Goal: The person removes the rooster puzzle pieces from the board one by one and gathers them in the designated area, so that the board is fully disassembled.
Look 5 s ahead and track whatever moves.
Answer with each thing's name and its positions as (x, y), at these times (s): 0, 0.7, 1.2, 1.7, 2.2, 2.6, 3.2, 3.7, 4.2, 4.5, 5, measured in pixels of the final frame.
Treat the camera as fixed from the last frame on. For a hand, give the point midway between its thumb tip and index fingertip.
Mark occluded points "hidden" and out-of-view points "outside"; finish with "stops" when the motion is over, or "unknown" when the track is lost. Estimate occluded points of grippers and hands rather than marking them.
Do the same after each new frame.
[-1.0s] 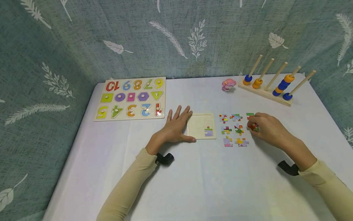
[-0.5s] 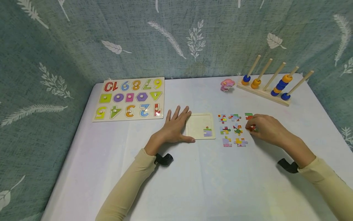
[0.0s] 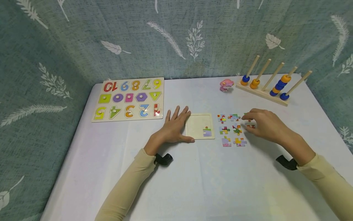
purple and green jigsaw piece: (207, 132) (207, 132) (207, 132) (207, 132) (208, 132) (207, 131) (210, 131) (216, 131) (227, 131) (237, 132) (248, 135)
right hand: (238, 124) (220, 124) (208, 126) (201, 132) (199, 134) (200, 134) (202, 132) (208, 133) (218, 132) (228, 133) (239, 136)

